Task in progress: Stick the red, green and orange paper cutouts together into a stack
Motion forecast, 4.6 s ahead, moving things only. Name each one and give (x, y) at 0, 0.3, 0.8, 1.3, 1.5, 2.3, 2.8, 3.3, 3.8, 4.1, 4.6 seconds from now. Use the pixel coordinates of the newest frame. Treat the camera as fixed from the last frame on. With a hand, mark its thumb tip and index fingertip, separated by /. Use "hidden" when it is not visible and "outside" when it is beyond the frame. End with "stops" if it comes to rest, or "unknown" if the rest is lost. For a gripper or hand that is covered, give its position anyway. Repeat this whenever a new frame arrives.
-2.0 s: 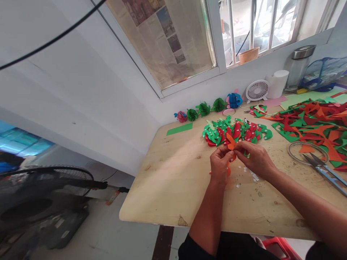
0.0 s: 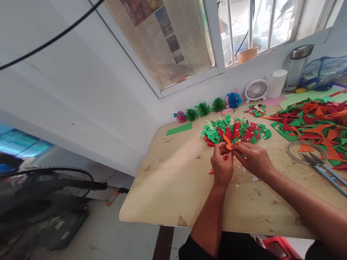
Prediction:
orange paper cutout: (228, 143) (228, 143) (230, 144) (229, 147) (228, 146) (231, 144) (239, 140) (236, 139) stops
left hand: (232, 153)/(227, 144) (233, 153)/(228, 145) (233, 154)/(229, 144) (231, 152)/(224, 145) (230, 151)/(222, 144) (235, 153)/(227, 144) (236, 151)/(235, 150) (234, 150)/(234, 151) (232, 150)/(231, 150) (232, 152)/(233, 150) (232, 152)/(235, 151)
right hand: (234, 151)/(234, 153) (234, 151)/(235, 154) (237, 149)/(237, 153) (247, 143)/(246, 146) (245, 144)/(248, 149) (234, 150)/(233, 153) (240, 143)/(242, 143) (236, 147)/(235, 149) (234, 147)/(235, 150) stops

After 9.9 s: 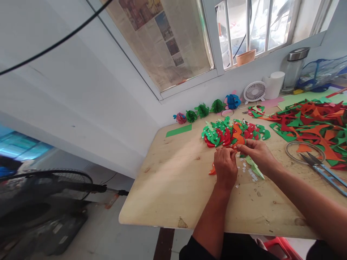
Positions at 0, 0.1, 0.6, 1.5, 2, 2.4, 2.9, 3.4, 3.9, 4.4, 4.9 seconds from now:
right hand: (235, 146)/(237, 149) (235, 146)/(237, 149) (234, 149)/(242, 155) (234, 149)/(242, 155) unknown

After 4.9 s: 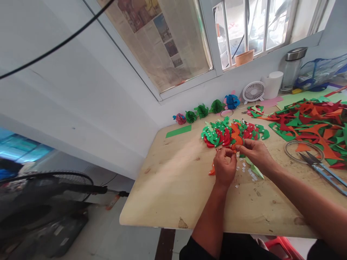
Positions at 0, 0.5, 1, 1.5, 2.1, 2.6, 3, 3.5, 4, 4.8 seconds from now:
orange paper cutout: (237, 138) (233, 140) (233, 141) (232, 140) (230, 144) (226, 148) (225, 148) (211, 148) (214, 149) (216, 150)
orange paper cutout: (213, 170) (213, 170) (213, 170) (213, 170) (213, 170) (213, 170) (213, 170) (213, 170) (221, 172) (229, 156)
left hand: (235, 155)/(235, 156) (232, 151)/(228, 151) (232, 153)/(228, 151) (231, 153)/(228, 151) (223, 149)/(224, 147) (223, 149)/(223, 147) (223, 148)/(222, 147) (208, 148)/(208, 147) (210, 148)/(209, 146) (213, 147)/(212, 146)
right hand: (234, 146)/(239, 152) (232, 149)/(234, 153) (232, 149)/(232, 152) (231, 149)/(230, 151) (230, 153)/(231, 155) (229, 160)/(232, 162) (230, 158)/(231, 162) (230, 158)/(227, 157) (228, 167)/(226, 170) (234, 156)/(233, 158)

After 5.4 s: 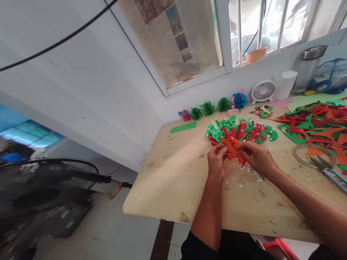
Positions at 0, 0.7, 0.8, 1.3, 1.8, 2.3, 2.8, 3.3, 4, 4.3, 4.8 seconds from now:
orange paper cutout: (228, 149) (235, 152) (236, 155) (235, 154) (232, 151) (232, 156) (232, 156) (233, 156) (234, 157) stops
orange paper cutout: (237, 151) (242, 144) (240, 143) (246, 138) (242, 140) (232, 146) (232, 145) (235, 146) (232, 148) (233, 147) (234, 146)
left hand: (227, 147)/(226, 147) (232, 150)/(231, 149) (235, 151)/(233, 150) (233, 150)/(232, 151) (230, 149)/(231, 147) (231, 148)/(231, 147) (231, 147)/(230, 147) (230, 148)/(229, 147) (231, 147)/(231, 146) stops
right hand: (241, 152)/(239, 153) (244, 147)/(242, 146) (243, 148)/(241, 147) (248, 142)/(247, 142) (244, 144)/(244, 143) (238, 152)/(236, 150) (237, 150)/(236, 146) (237, 150)/(240, 151) (235, 153)/(238, 151) (236, 151)/(238, 149) (237, 149)/(239, 147)

